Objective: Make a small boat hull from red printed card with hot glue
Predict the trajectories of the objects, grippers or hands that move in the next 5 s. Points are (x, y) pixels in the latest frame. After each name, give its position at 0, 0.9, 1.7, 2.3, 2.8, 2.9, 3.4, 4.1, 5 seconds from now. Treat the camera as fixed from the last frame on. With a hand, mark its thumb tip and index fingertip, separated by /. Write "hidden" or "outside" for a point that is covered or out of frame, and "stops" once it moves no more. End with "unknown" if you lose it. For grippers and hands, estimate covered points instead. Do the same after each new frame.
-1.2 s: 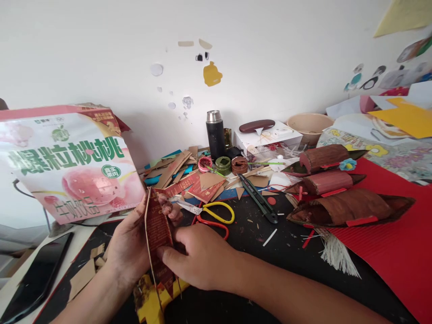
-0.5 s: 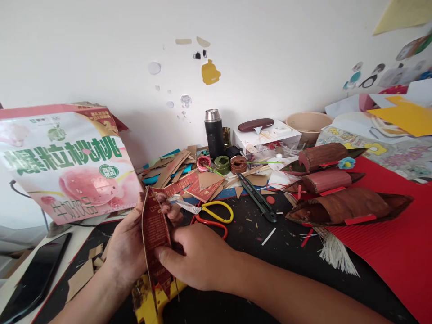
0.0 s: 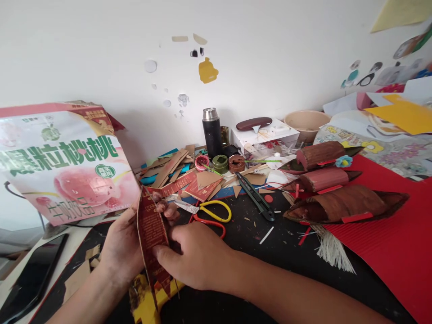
red printed card boat hull: (153, 239) (154, 241) (154, 241) (155, 243) (157, 245) (157, 246) (155, 253) (154, 255) (155, 258)
left hand: (151, 201)/(149, 203) (154, 201)/(153, 202) (152, 199)/(151, 204) (151, 199)/(152, 200) (157, 201)/(156, 203) (158, 202)/(156, 202) (157, 205)/(155, 205) (155, 206)/(152, 209) (159, 208)/(156, 208)

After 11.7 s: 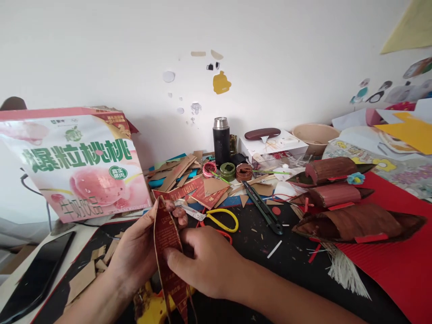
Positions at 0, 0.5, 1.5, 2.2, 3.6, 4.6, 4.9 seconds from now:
red printed card boat hull: (169, 255) (172, 253) (177, 243) (175, 246) (162, 254) (167, 254) (169, 250)
left hand: (169, 206)/(167, 208) (169, 206)/(170, 203) (162, 195)/(172, 194) (161, 203)/(173, 199) (151, 209)/(164, 209) (167, 207)/(173, 203) (165, 200)/(174, 199)
right hand: (167, 255)/(180, 264) (169, 250)/(173, 261) (175, 236)/(178, 251) (174, 238)/(178, 254) (162, 257)/(155, 267) (168, 247)/(169, 260) (171, 245)/(175, 258)

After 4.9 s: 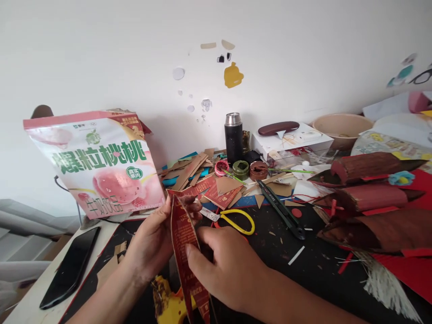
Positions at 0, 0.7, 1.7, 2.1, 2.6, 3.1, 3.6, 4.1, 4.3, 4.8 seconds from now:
red printed card boat hull: (186, 253) (189, 256) (190, 248) (161, 190) (204, 192) (207, 217) (197, 245) (187, 252) (188, 250) (189, 257)
left hand: (180, 201)/(189, 200) (189, 211)/(191, 209) (189, 206)/(189, 204) (141, 179)/(133, 180) (180, 195)/(176, 193) (194, 210)/(196, 202) (203, 219)/(200, 204) (193, 217)/(195, 216) (193, 218)/(196, 220) (194, 223)/(202, 208)
right hand: (188, 247)/(192, 260) (187, 249)/(193, 260) (186, 245)/(198, 255) (191, 218)/(201, 234) (207, 197)/(209, 212) (214, 197)/(216, 210) (198, 225)/(202, 237) (195, 221)/(198, 224) (198, 221)/(199, 225) (201, 224)/(201, 239)

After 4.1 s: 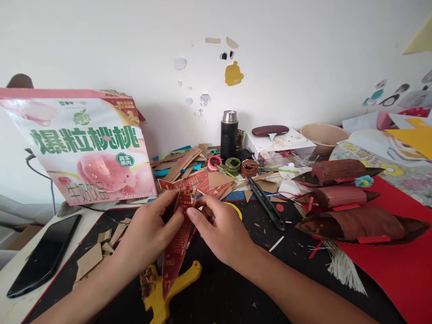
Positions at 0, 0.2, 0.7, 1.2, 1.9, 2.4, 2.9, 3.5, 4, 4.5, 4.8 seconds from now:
red printed card boat hull: (178, 238) (178, 237) (178, 244) (179, 247) (162, 246) (149, 217) (150, 219) (123, 211) (153, 219) (165, 209) (168, 209)
yellow hot glue gun: (162, 293) (162, 293) (162, 293) (162, 293) (162, 293) (162, 293) (157, 291) (182, 215) (199, 196) (209, 197) (211, 195)
left hand: (185, 206)/(187, 206) (186, 207)/(187, 210) (186, 212)/(193, 199) (186, 216)/(197, 207) (176, 205)/(184, 201) (154, 184)/(166, 182) (155, 186)/(169, 182) (129, 170)/(145, 163) (163, 187)/(169, 190) (174, 189)/(175, 190) (176, 190)/(175, 190)
right hand: (187, 210)/(190, 213) (189, 210)/(190, 214) (192, 214)/(191, 227) (193, 217)/(190, 227) (184, 225)/(184, 232) (164, 315)/(166, 267) (166, 305)/(168, 281) (182, 213)/(188, 232) (200, 189)/(205, 211) (203, 189)/(205, 204) (205, 188)/(207, 203)

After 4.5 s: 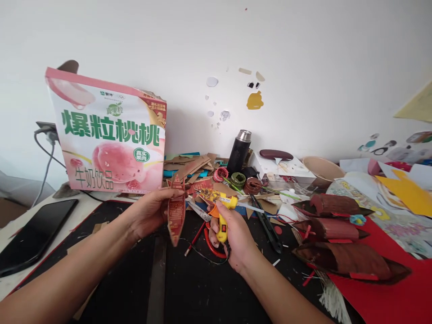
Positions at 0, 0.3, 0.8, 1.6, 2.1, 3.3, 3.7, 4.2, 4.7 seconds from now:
red printed card boat hull: (176, 211) (177, 211) (175, 216) (177, 224) (177, 224) (164, 225) (159, 228) (168, 234) (169, 234)
yellow hot glue gun: (221, 207) (223, 205) (224, 205) (219, 208) (217, 209) (223, 204) (217, 209) (211, 214) (206, 214)
left hand: (187, 193)/(187, 194) (188, 194)/(186, 194) (186, 201)/(191, 193) (187, 209)/(190, 201) (185, 209)/(184, 205) (183, 207)/(180, 209) (173, 218)/(174, 212) (179, 220)/(181, 223) (179, 221)/(179, 230)
right hand: (217, 199)/(213, 213) (218, 198)/(214, 213) (216, 199)/(215, 222) (210, 208)/(212, 233) (207, 211)/(209, 229) (222, 195)/(211, 212) (213, 201)/(199, 215) (203, 211)/(203, 229) (197, 217)/(190, 222)

